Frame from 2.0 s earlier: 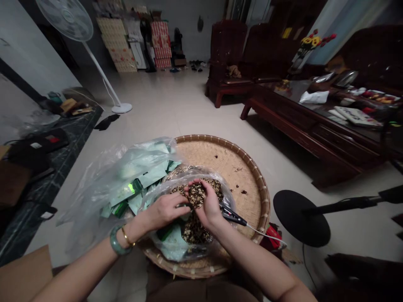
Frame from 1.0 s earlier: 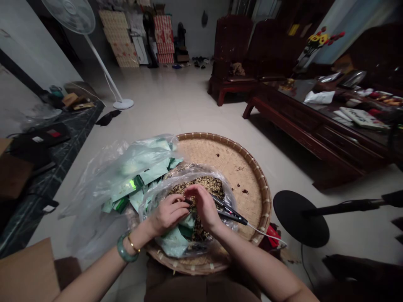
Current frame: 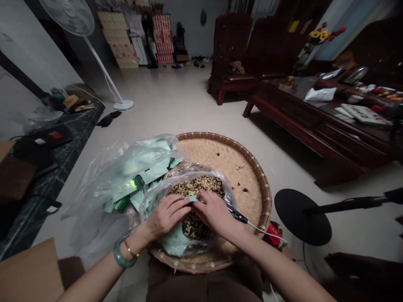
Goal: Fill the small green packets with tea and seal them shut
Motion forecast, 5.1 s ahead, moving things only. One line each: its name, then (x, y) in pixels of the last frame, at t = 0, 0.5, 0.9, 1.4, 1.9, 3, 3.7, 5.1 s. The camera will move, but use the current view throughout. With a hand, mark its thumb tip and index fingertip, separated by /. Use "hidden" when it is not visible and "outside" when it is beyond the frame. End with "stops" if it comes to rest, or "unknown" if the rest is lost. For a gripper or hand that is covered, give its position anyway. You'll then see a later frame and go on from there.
small green packet: (191, 200) (191, 197) (191, 196) (188, 198) (190, 197) (186, 189) (192, 205) (190, 208)
black corded heat-sealing tongs: (236, 214) (236, 214) (236, 214) (236, 214) hidden hidden hidden (217, 209)
left hand: (184, 213)/(191, 209) (187, 202)/(194, 198) (188, 199)/(192, 197) (185, 201)/(191, 199) (183, 202)/(190, 200) (186, 200)/(182, 180) (193, 206)/(192, 195) (200, 207)/(199, 203)
right hand: (193, 208)/(195, 209) (194, 201)/(194, 203) (194, 202)/(194, 204) (191, 201)/(189, 198) (194, 194)/(192, 196) (197, 189)/(196, 191) (200, 200)/(197, 203) (213, 210)/(210, 193)

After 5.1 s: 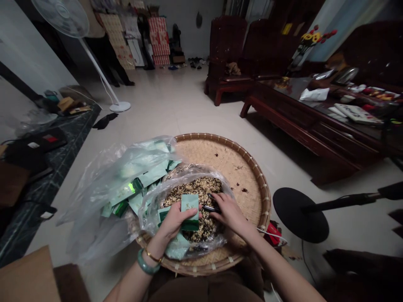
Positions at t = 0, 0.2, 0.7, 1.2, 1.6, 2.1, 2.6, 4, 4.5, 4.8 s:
small green packet: (190, 211) (189, 210) (196, 214) (198, 221) (197, 220) (198, 217) (194, 210) hidden hidden hidden
small green packet: hidden hidden hidden hidden hidden hidden hidden (170, 222) (171, 218) (187, 210)
black corded heat-sealing tongs: (217, 211) (217, 210) (216, 205) (211, 203) (211, 204) (211, 201) (219, 205) (238, 216) stops
left hand: (200, 209)/(199, 205) (199, 208)/(198, 204) (206, 217)/(204, 213) (208, 219)/(206, 217) (209, 220)/(206, 216) (210, 218)/(205, 216) (203, 203)/(200, 200) (166, 211)/(170, 208) (164, 226)/(166, 229) (176, 216)/(172, 217)
right hand: (212, 211)/(209, 194) (216, 213)/(211, 197) (212, 214)/(206, 194) (206, 208)/(199, 199) (206, 209)/(199, 198) (205, 208)/(200, 198) (216, 212)/(213, 195) (175, 188)/(173, 182) (191, 218)/(188, 216) (199, 203)/(195, 193)

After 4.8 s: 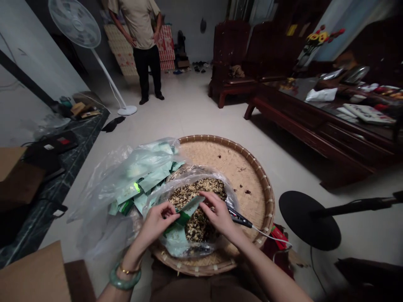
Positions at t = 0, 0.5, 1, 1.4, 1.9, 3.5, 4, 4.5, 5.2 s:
small green packet: (190, 210) (195, 211) (197, 210) (198, 206) (195, 211) (184, 201) (174, 184) (176, 193) (176, 202)
black corded heat-sealing tongs: (237, 217) (237, 217) (237, 217) (237, 217) (237, 217) (233, 210) (223, 220) stops
left hand: (178, 215)/(175, 216) (194, 209)/(197, 204) (189, 211)/(193, 208) (190, 207)/(190, 203) (190, 211)/(188, 199) (186, 204)/(183, 193) (180, 188)/(173, 178) (181, 198)/(174, 185) (181, 206)/(175, 191)
right hand: (201, 203)/(198, 193) (205, 201)/(200, 195) (205, 211)/(201, 212) (205, 211)/(201, 210) (208, 210)/(197, 217) (232, 222)/(227, 201) (200, 182)/(194, 178) (196, 191)/(191, 180) (185, 203)/(185, 181)

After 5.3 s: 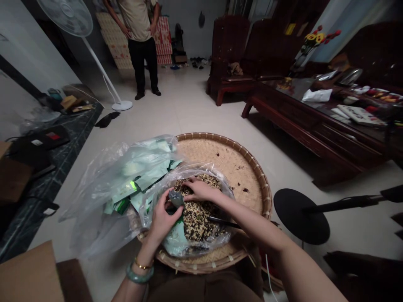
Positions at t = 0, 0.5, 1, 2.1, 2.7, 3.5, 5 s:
small green packet: (175, 200) (178, 199) (177, 200) (182, 200) (184, 200) (182, 203) (186, 204)
left hand: (180, 204)/(174, 188) (183, 204)/(177, 188) (182, 205)/(175, 189) (185, 206)/(179, 188) (184, 204)/(188, 195) (185, 202)/(189, 200) (180, 201)/(182, 200)
right hand: (183, 201)/(182, 184) (194, 180)/(191, 182) (196, 183)/(191, 180) (202, 178)/(197, 182) (208, 176)/(204, 178) (195, 175)/(189, 176) (193, 203)/(178, 196)

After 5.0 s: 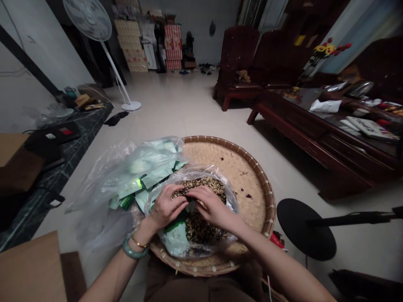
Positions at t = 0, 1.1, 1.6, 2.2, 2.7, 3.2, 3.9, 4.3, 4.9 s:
left hand: (185, 201)/(187, 200) (188, 206)/(190, 203) (187, 208)/(193, 205) (187, 205)/(190, 200) (192, 214)/(195, 204) (193, 209)/(197, 202) (202, 218)/(201, 215) (202, 218)/(199, 217) (196, 217)/(197, 211)
right hand: (197, 204)/(184, 196) (194, 202)/(182, 195) (195, 208)/(189, 204) (194, 203)/(192, 203) (202, 200)/(204, 201) (202, 212)/(201, 209) (206, 212)/(204, 215) (201, 218)/(196, 219) (216, 190)/(207, 189)

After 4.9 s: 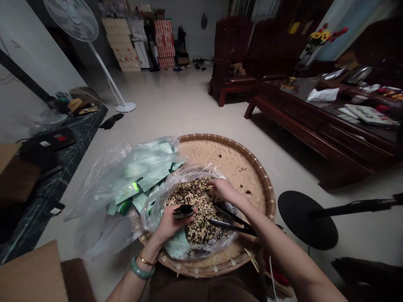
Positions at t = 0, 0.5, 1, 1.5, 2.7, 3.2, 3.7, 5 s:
small green packet: (183, 211) (181, 210) (182, 208) (181, 207) (190, 207) (192, 206) (197, 210) (199, 218)
black corded heat-sealing tongs: (232, 222) (232, 222) (232, 222) (232, 222) (232, 222) (232, 222) (232, 222) (219, 216)
left hand: (194, 218)/(195, 212) (192, 215)/(193, 210) (193, 214)/(194, 208) (191, 212)/(193, 208) (200, 210)/(198, 206) (201, 213)/(200, 211) (201, 226)/(203, 207) (210, 230)/(205, 223)
right hand: (215, 189)/(206, 188) (213, 193)/(207, 189) (202, 204)/(195, 191) (201, 183)/(199, 187) (199, 212)/(192, 189) (210, 183)/(205, 182) (196, 195)/(196, 197) (218, 229)/(209, 207)

